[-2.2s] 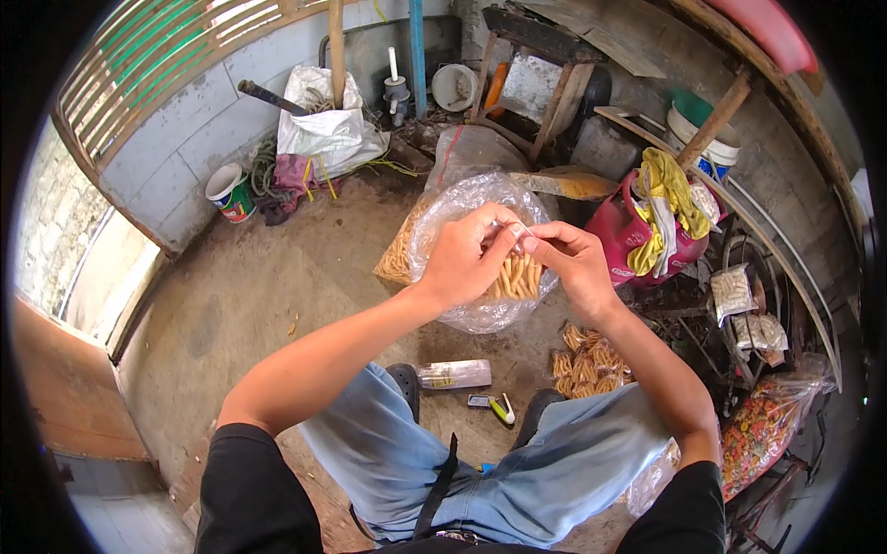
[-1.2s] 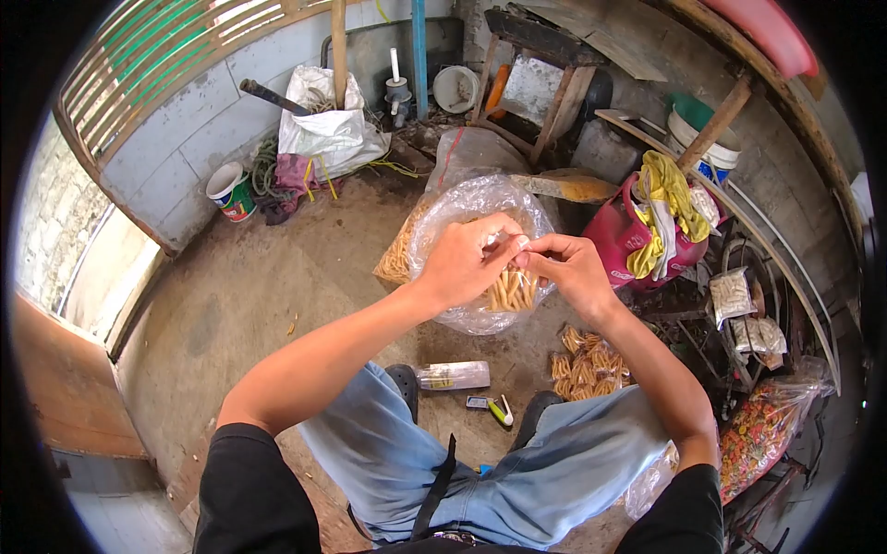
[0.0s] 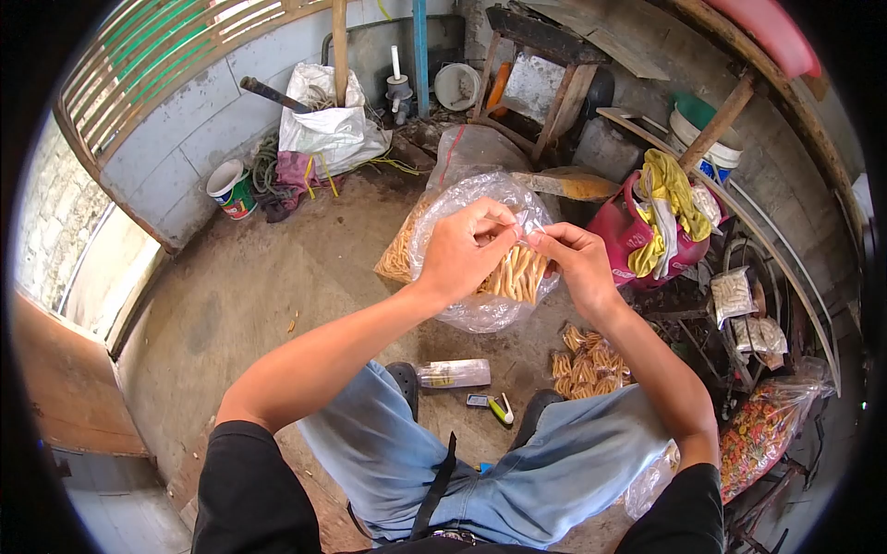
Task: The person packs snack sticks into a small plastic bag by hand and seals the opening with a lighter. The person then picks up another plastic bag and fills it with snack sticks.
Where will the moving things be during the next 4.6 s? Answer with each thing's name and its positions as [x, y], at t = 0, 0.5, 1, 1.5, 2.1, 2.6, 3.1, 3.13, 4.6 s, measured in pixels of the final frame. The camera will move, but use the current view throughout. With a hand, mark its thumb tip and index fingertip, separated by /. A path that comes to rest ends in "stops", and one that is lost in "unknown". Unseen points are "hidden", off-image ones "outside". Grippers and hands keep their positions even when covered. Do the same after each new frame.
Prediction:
left hand: [517, 234]/[511, 226] [521, 239]/[516, 235] [521, 245]/[520, 240] [525, 243]/[522, 239] [533, 254]/[526, 251] [531, 255]/[527, 259] [524, 256]/[517, 259] stops

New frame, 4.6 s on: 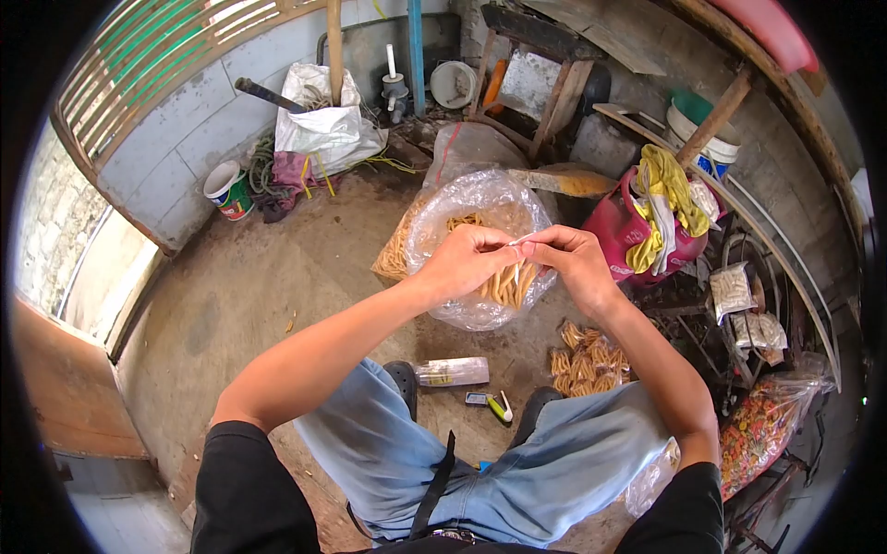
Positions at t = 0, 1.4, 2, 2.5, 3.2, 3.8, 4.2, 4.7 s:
small clear bag of snack sticks: [510, 278] [510, 264] [509, 270] [508, 275] [514, 273] [498, 259] [487, 263] [490, 266]
left hand: [518, 252]/[518, 260] [514, 235]/[518, 238] [516, 243]/[518, 243] [514, 246]/[516, 248] [521, 249]/[521, 244] [506, 236]/[509, 241] [494, 233]/[495, 236] [502, 239]/[498, 242]
right hand: [528, 247]/[522, 245] [541, 244]/[530, 227] [529, 243]/[527, 243] [528, 247]/[524, 240] [532, 243]/[527, 240] [529, 241]/[524, 248] [515, 376]/[522, 361] [489, 413]/[501, 393]

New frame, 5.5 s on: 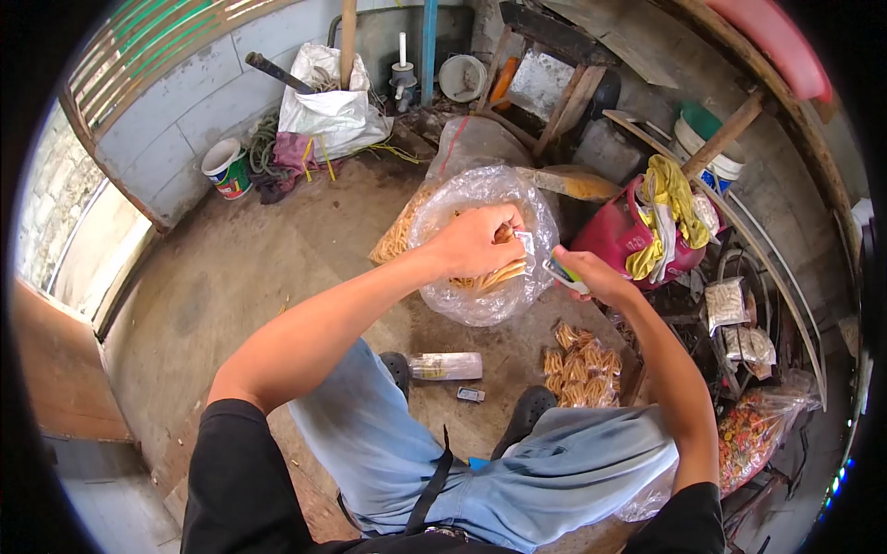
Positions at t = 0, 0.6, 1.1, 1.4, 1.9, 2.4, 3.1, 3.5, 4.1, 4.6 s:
small clear bag of snack sticks: [496, 267] [504, 275] [509, 275] [514, 279] [513, 295] [511, 291] [515, 276] [522, 260] [588, 258] [591, 359]
lime green stapler: [565, 274] [594, 254] [583, 262] [580, 268] [582, 276] [574, 282] [582, 289] [565, 278] [616, 304] [597, 397]
left hand: [520, 246]/[514, 239] [517, 263]/[524, 244] [525, 275]/[536, 248] [525, 282]/[541, 257] [526, 288]/[541, 266] [525, 281]/[539, 264] [534, 259]/[532, 254] [528, 238]/[522, 237] [503, 217]/[496, 208] [541, 248]/[538, 248]
right hand: [553, 260]/[558, 284] [544, 291]/[542, 270] [540, 299]/[543, 271] [539, 303]/[544, 285] [541, 306]/[544, 284] [544, 305]/[548, 287] [556, 266]/[552, 268] [531, 281]/[532, 285] [590, 262]/[587, 268] [584, 363]/[586, 369]

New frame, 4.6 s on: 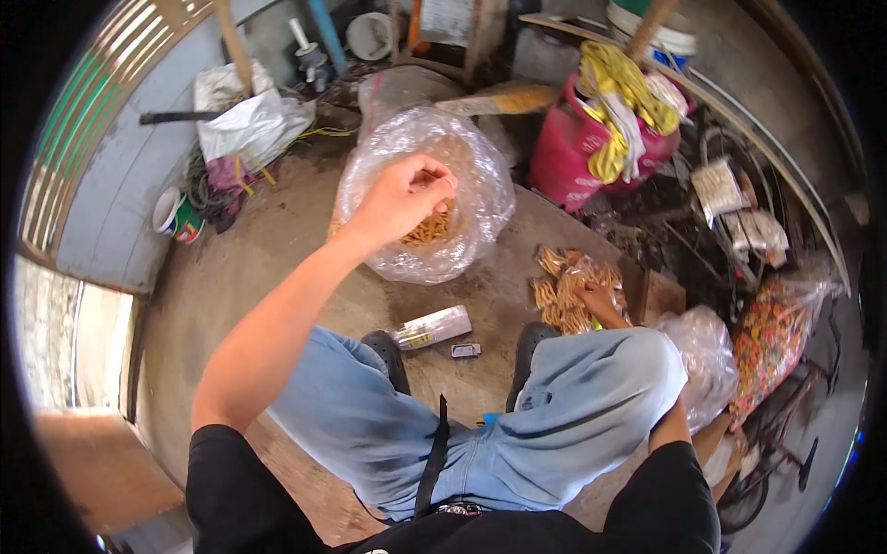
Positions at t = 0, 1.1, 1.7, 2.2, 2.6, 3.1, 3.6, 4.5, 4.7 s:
lime green stapler: [596, 324] [572, 216] [518, 297] [479, 351] stops
left hand: [450, 186]/[449, 187] [485, 174]/[479, 176] [361, 216]/[363, 217] [323, 236]/[326, 235] [327, 240]/[330, 237] [329, 241]/[332, 240] [335, 244]/[337, 242] [344, 247]/[345, 246] [388, 301]/[383, 293]
right hand: [576, 287]/[580, 292] [563, 221]/[564, 217] [476, 342]/[483, 327] [465, 320]/[469, 318] [464, 321]/[468, 318] [471, 317]/[473, 316] [463, 317]/[468, 317] stops

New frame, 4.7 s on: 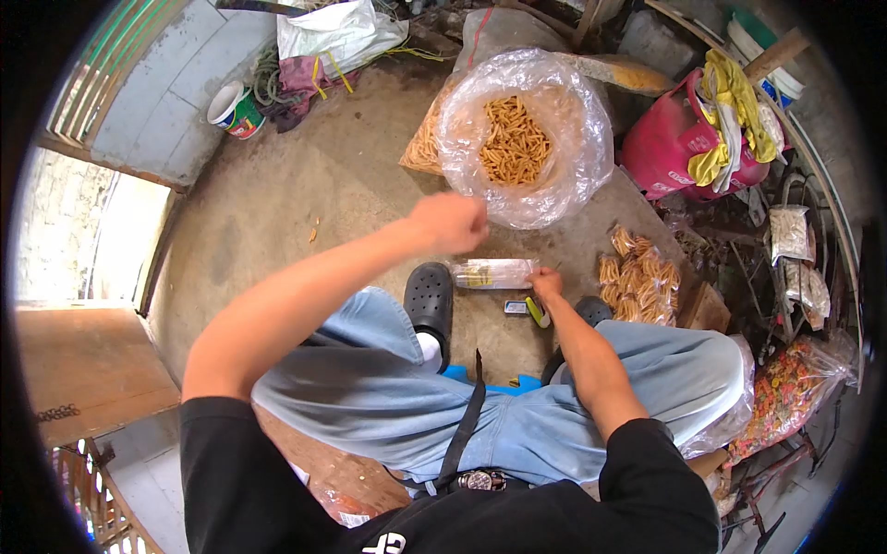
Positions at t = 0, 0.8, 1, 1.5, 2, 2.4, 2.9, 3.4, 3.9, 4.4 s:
left hand: [479, 234]/[474, 224] [491, 279]/[500, 260] [493, 280]/[503, 260] [497, 281]/[507, 262] [493, 283]/[508, 262] [509, 289]/[518, 260] [516, 292]/[526, 266] [530, 285]/[528, 268] [525, 274]/[518, 268] [495, 291]/[501, 254]

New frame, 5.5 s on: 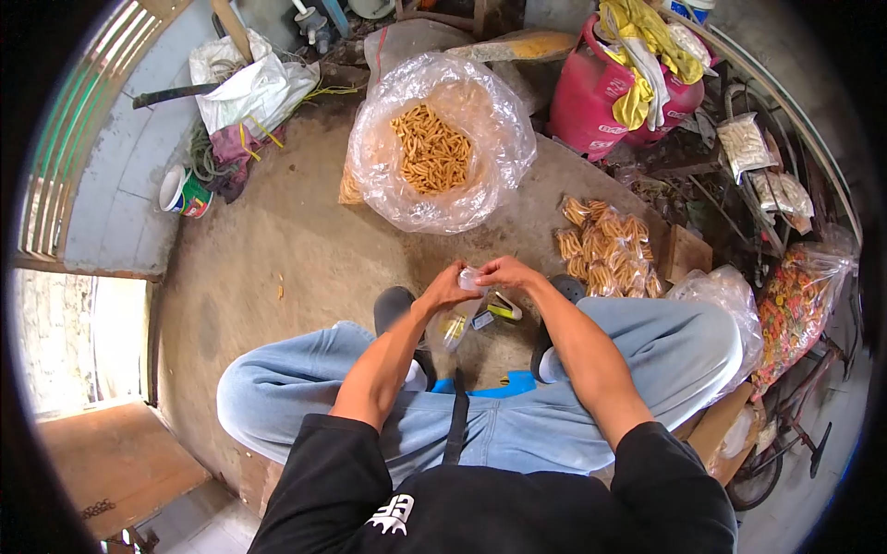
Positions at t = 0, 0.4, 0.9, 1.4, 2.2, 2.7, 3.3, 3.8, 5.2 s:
plastic bag packet with yellow label: [455, 316] [458, 319] [460, 317] [457, 316] [451, 307] [460, 285] hidden hidden [422, 316]
stack of empty clear plastic bags: [470, 280] [475, 287] [479, 284] [484, 276] [520, 242] [512, 252] [471, 276] [468, 279] [442, 291]
single empty clear plastic bag: hidden hidden hidden hidden hidden hidden hidden [505, 252] [456, 104]
left hand: [479, 294]/[468, 272] [489, 306]/[475, 284] [492, 306]/[480, 284] [489, 300]/[483, 278] [480, 286]/[470, 274] [461, 259]/[462, 243] [459, 297]/[438, 271] [453, 282]/[437, 260] [422, 124]/[434, 131]
right hand: [474, 275]/[475, 280] [483, 289]/[481, 288] [485, 284]/[486, 281] [489, 272]/[488, 266] [536, 230]/[534, 227] [529, 242]/[530, 242] [497, 264]/[498, 258] [528, 239]/[526, 243] [516, 49]/[499, 65]

